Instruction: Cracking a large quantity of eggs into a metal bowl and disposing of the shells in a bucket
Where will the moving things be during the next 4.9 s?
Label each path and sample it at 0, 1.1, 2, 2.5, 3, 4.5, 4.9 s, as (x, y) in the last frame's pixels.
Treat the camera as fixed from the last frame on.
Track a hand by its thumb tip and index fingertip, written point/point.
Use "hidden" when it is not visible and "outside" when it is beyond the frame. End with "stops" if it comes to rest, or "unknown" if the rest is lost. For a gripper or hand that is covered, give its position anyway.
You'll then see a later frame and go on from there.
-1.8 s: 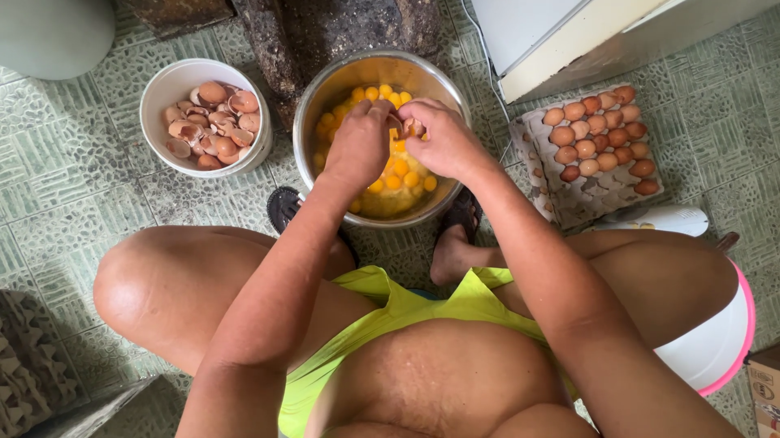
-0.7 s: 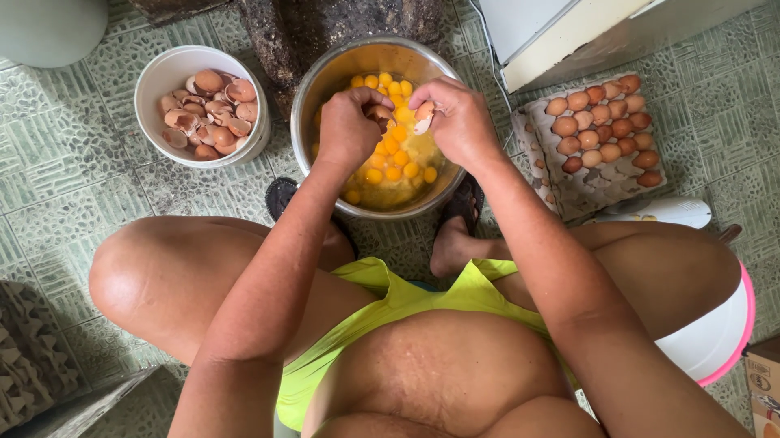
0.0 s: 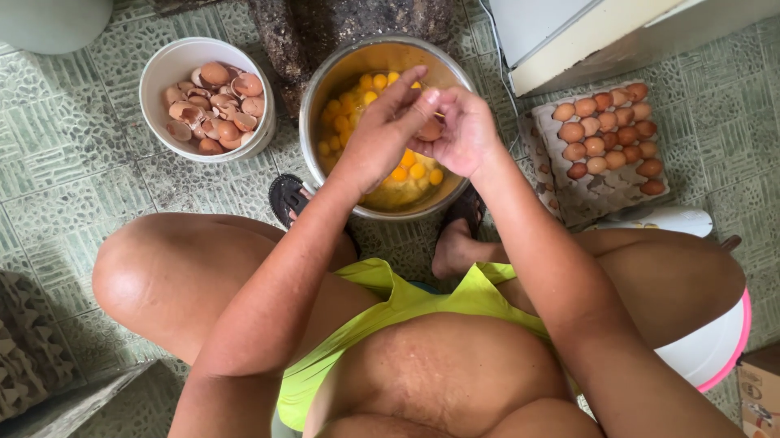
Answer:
brown egg: (650, 168) hidden (683, 159) (723, 143) (564, 127) (442, 142) (478, 166)
left hand: (434, 97)/(429, 67) (417, 186)/(412, 164) (413, 184)/(415, 165) (456, 169)/(453, 149) (496, 134)/(491, 113) (443, 141)/(432, 127) (437, 164)/(437, 151)
right hand: (436, 94)/(424, 101) (173, 101)/(147, 70) (656, 167)/(669, 160) (693, 154)/(701, 142) (549, 134)/(534, 109) (441, 159)/(434, 122) (469, 179)/(473, 148)

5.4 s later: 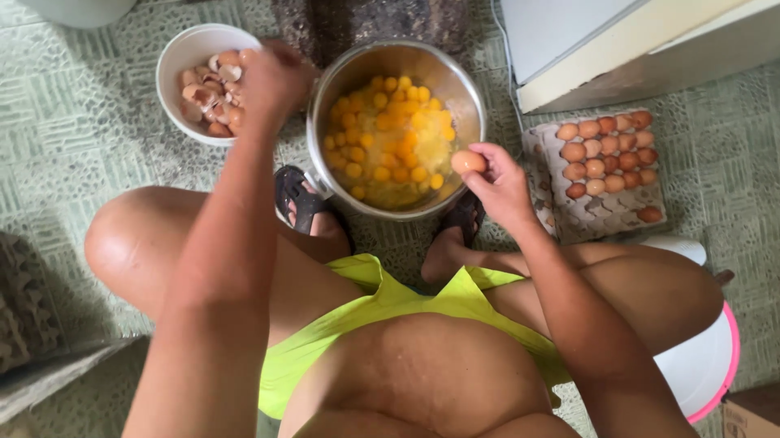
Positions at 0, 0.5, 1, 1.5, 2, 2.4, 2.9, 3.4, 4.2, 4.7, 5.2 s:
brown egg: (468, 162) (457, 162) (453, 159) (430, 140) (418, 137) (416, 137) (422, 130) (420, 139) (381, 162) (405, 134) hidden
left hand: (310, 79)/(300, 68) (219, 103)/(199, 145) (180, 91)/(162, 99) (407, 134)/(401, 104) (423, 145)/(413, 126) (416, 143)/(408, 125) (390, 129)/(404, 124) (389, 131)/(408, 140) (408, 130)/(415, 133) (418, 117)/(422, 114) unknown
right hand: (464, 176)/(469, 150) (451, 176)/(459, 145) (448, 173)/(455, 140) (440, 142)/(431, 122) (426, 150)/(418, 120) (431, 148)/(414, 118) (450, 130)/(426, 122) (451, 139)/(428, 134) (427, 156)/(437, 121) (466, 162)/(464, 161) (685, 179)/(686, 168)

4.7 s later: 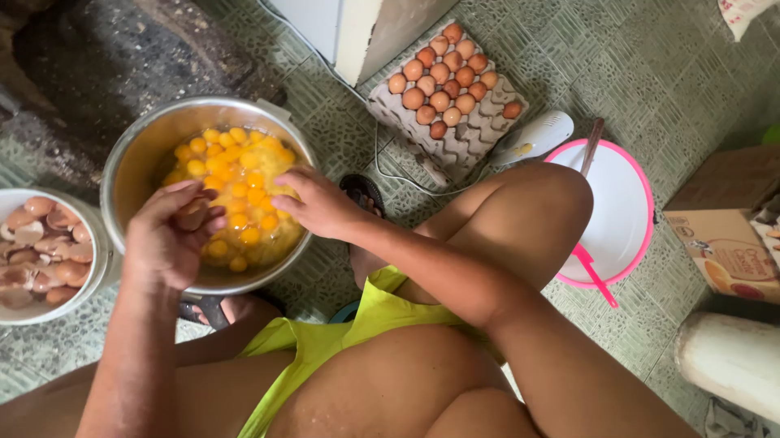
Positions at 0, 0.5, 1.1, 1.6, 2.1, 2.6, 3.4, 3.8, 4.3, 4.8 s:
brown egg: (512, 109) (512, 109) (479, 99) (429, 82) (287, 189) (273, 188) (199, 190) (192, 183) (204, 176) (214, 191)
right hand: (274, 198)/(278, 195) (490, 81)/(488, 69) (499, 122)/(515, 96) (431, 100)/(420, 68) (298, 194)/(270, 182) (280, 199)/(264, 174) (205, 194)/(185, 174) (206, 185)/(169, 166) (224, 180)/(189, 170) (230, 166)/(202, 184)

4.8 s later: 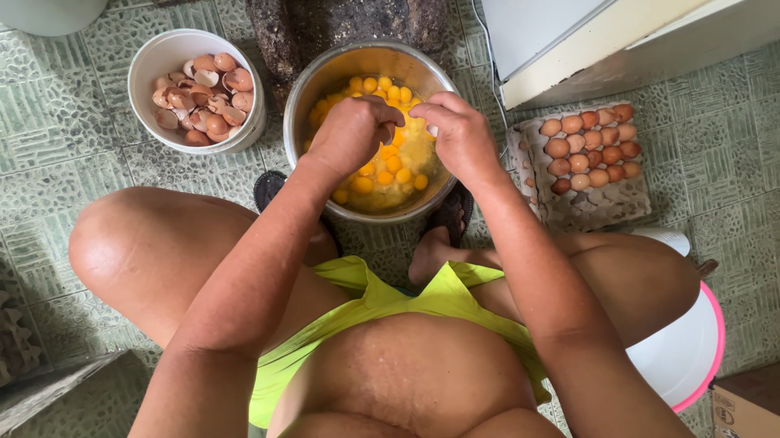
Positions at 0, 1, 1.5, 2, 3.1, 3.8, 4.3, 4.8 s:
brown egg: (411, 129) (405, 125) (412, 115) (421, 118) (377, 122) (199, 40) hidden hidden
dark brown egg: (561, 186) (561, 186) (561, 186) (561, 186) hidden (565, 182) (533, 123) (459, 166)
left hand: (389, 130)/(398, 130) (378, 117)/(396, 118) (389, 127)/(390, 101) (398, 117)/(400, 105) (388, 94)/(388, 107) outside/(188, 15) (318, 47)/(316, 43) (420, 171)/(422, 148)
right hand: (438, 117)/(412, 119) (443, 133)/(408, 123) (436, 130)/(418, 112) (429, 132)/(430, 104) (571, 172)/(570, 171) (561, 180)/(573, 180) (529, 138)/(542, 113) (461, 178)/(452, 153)

